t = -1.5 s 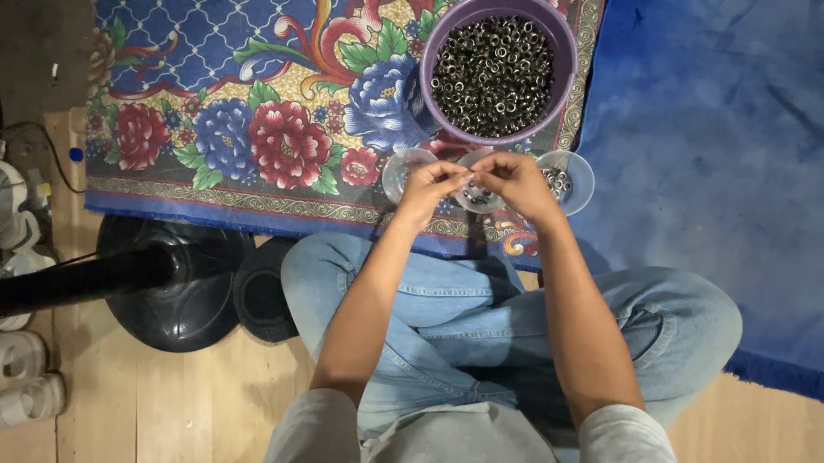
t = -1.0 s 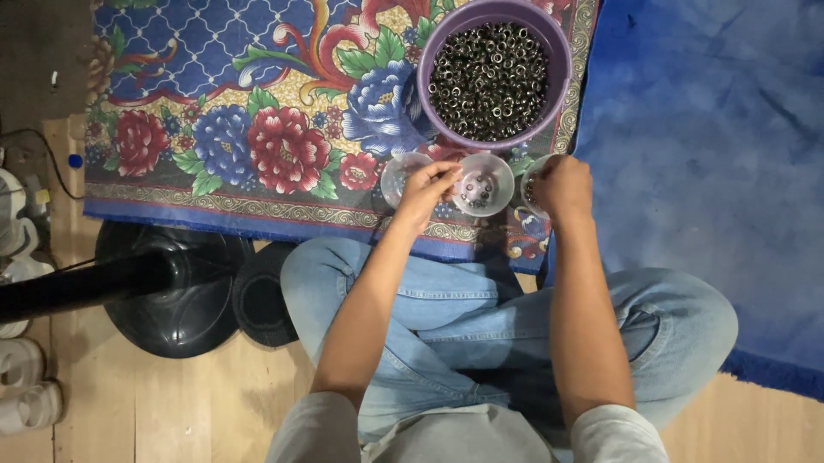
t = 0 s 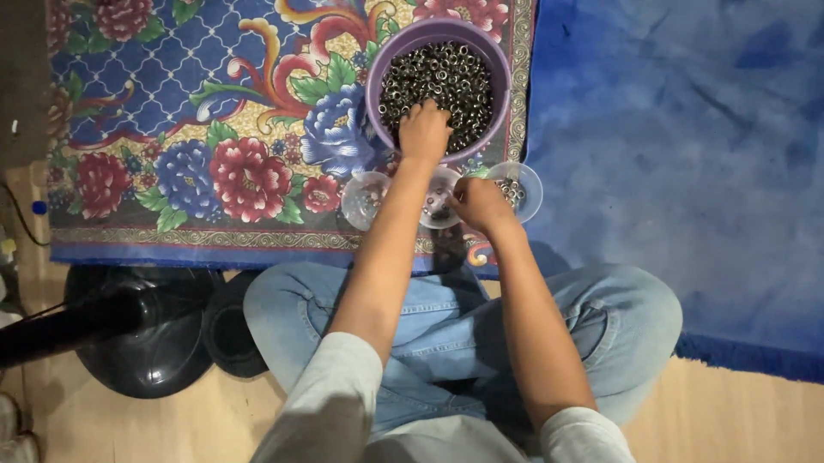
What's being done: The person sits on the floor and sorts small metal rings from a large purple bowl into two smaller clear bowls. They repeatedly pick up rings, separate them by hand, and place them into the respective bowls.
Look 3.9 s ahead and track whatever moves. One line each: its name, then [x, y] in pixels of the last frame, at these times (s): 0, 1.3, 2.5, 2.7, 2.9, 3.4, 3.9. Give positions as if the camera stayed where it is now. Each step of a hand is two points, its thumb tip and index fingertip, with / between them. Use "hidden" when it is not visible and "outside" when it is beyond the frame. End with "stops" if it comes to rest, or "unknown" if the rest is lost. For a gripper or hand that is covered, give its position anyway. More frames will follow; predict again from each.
left hand: [448, 131]/[447, 122] [419, 193]/[422, 189] [414, 184]/[416, 178] [414, 185]/[416, 180] [416, 184]/[418, 180] [413, 183]/[415, 178] [429, 190]/[428, 180]
right hand: [450, 200]/[454, 199] [429, 194]/[423, 184] [499, 187]/[499, 181] [482, 162]/[484, 155] [468, 129]/[466, 125] [464, 127]/[464, 126] [454, 179]/[452, 173]

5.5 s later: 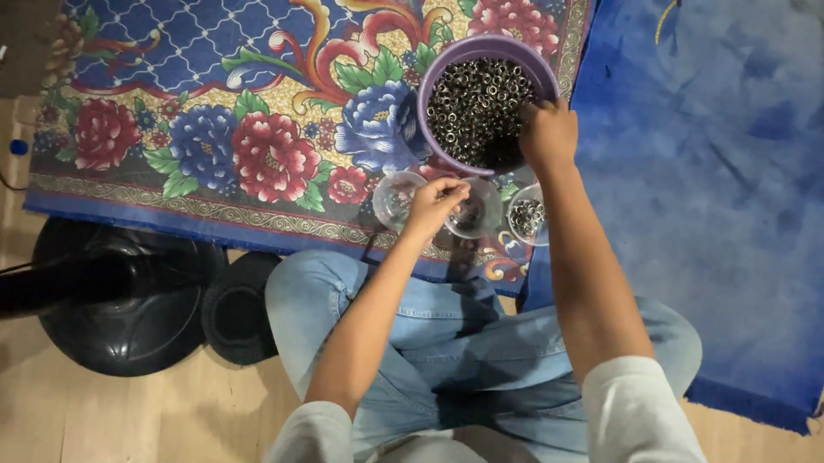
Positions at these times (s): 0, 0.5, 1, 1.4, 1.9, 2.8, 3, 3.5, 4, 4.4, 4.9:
small bunch of metal rings: hidden hidden [505, 146] [480, 190] [482, 188] [487, 195] [483, 198] [453, 180] [456, 181] [458, 182] [477, 200]
left hand: [467, 190]/[466, 184] [467, 189]/[467, 182] [471, 189]/[471, 182] [476, 193]/[474, 177] [468, 196]/[470, 182] [473, 200]/[479, 187] [472, 203]/[476, 190] [443, 173]/[439, 161] [396, 151]/[389, 146] [454, 180]/[449, 169] [473, 200]/[471, 191]
right hand: [529, 124]/[525, 120] [528, 124]/[524, 124] [505, 151]/[502, 142] [473, 195]/[475, 185] [482, 194]/[483, 177] [495, 196]/[491, 184] [486, 197]/[481, 192] [461, 194]/[456, 188] [425, 201]/[417, 192] [459, 200]/[454, 181] [471, 209]/[472, 195]

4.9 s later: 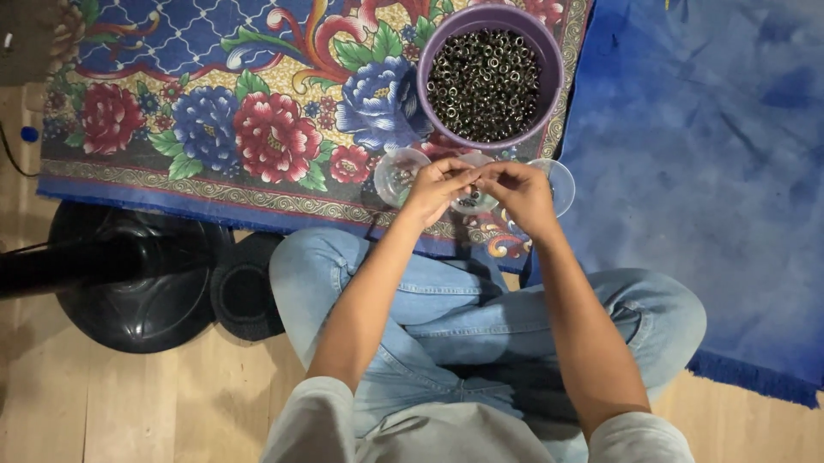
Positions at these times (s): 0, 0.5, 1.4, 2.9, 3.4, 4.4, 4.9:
left hand: [474, 175]/[472, 166] [472, 170]/[475, 159] [479, 182]/[479, 173] [479, 99]/[490, 84] [479, 98]/[478, 95] [484, 175]/[484, 171] [479, 173]/[481, 162]
right hand: [471, 182]/[472, 168] [501, 164]/[495, 161] [497, 187]/[489, 172] [520, 178]/[529, 177] [518, 175]/[526, 173] [502, 177]/[496, 164] [515, 176]/[509, 159]

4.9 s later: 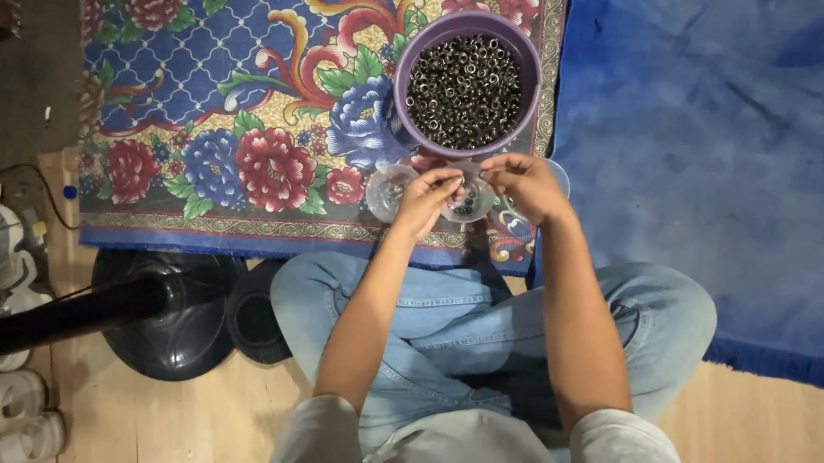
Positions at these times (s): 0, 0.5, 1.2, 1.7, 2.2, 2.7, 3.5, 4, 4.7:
left hand: [457, 184]/[459, 172] [451, 179]/[453, 173] [457, 182]/[460, 172] [455, 182]/[456, 172] [457, 182]/[461, 172] [470, 187]/[469, 178] [462, 160]/[464, 153] [485, 106]/[506, 98] [484, 122]/[481, 121]
right hand: [492, 183]/[484, 167] [527, 184]/[529, 176] [468, 182]/[463, 172] [476, 181]/[467, 176] [532, 179]/[531, 175] [475, 199]/[467, 186] [529, 191]/[531, 184] [517, 189]/[528, 194] [508, 177]/[518, 177]

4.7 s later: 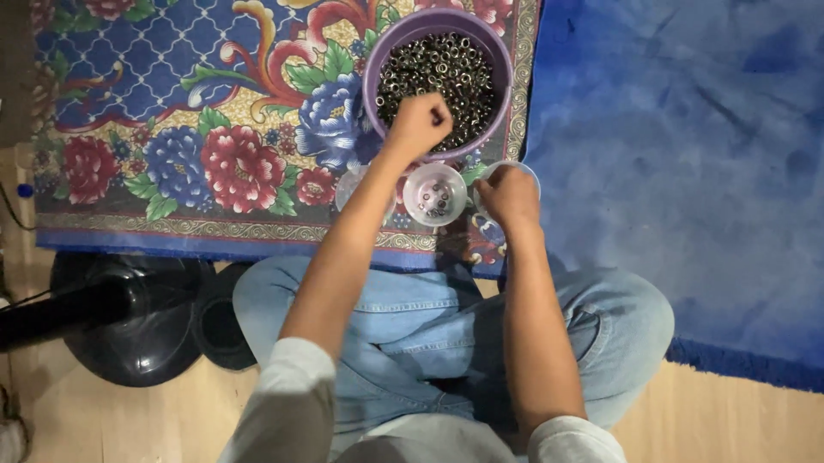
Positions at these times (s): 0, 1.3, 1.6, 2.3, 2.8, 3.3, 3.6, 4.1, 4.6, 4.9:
small metal ring: hidden [406, 186] [409, 185] [427, 193] hidden hidden hidden hidden hidden hidden
left hand: [452, 126]/[448, 124] [403, 187]/[398, 184] [408, 188]/[403, 173] [424, 200]/[424, 191] [414, 187]/[415, 179] [407, 119]/[416, 109] [423, 114]/[427, 101] [427, 110]/[427, 111] [429, 112]/[428, 109] [425, 103]/[423, 101]
right hand: [475, 182]/[487, 182] [435, 194]/[432, 192] [437, 195]/[436, 193] [433, 193]/[430, 186] [498, 196]/[501, 186] [486, 187]/[493, 199] [476, 182]/[479, 187] [469, 181]/[474, 185] [467, 179]/[473, 186] [465, 176]/[470, 180]

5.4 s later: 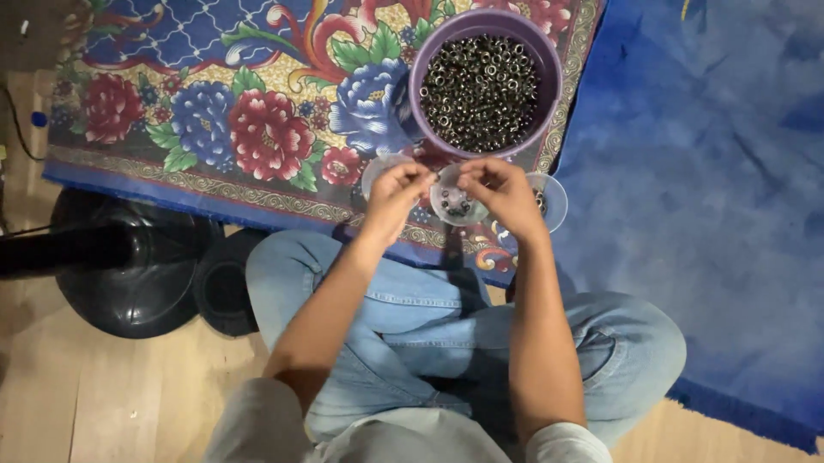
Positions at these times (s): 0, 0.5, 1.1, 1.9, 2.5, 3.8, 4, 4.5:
small bunch of metal rings: [434, 176] [450, 184] [446, 180] [463, 194] [474, 197] hidden hidden hidden
left hand: [431, 176]/[428, 171] [441, 183]/[440, 177] [441, 181]/[440, 172] [458, 198]/[460, 191] [458, 199]/[462, 194] [501, 137]/[506, 140] [498, 138]/[503, 137] [500, 135]/[504, 133]
right hand: [458, 182]/[457, 163] [454, 187]/[452, 175] [502, 182]/[504, 175] [472, 205]/[467, 186] [475, 203]/[476, 192] [506, 190]/[514, 191] stops

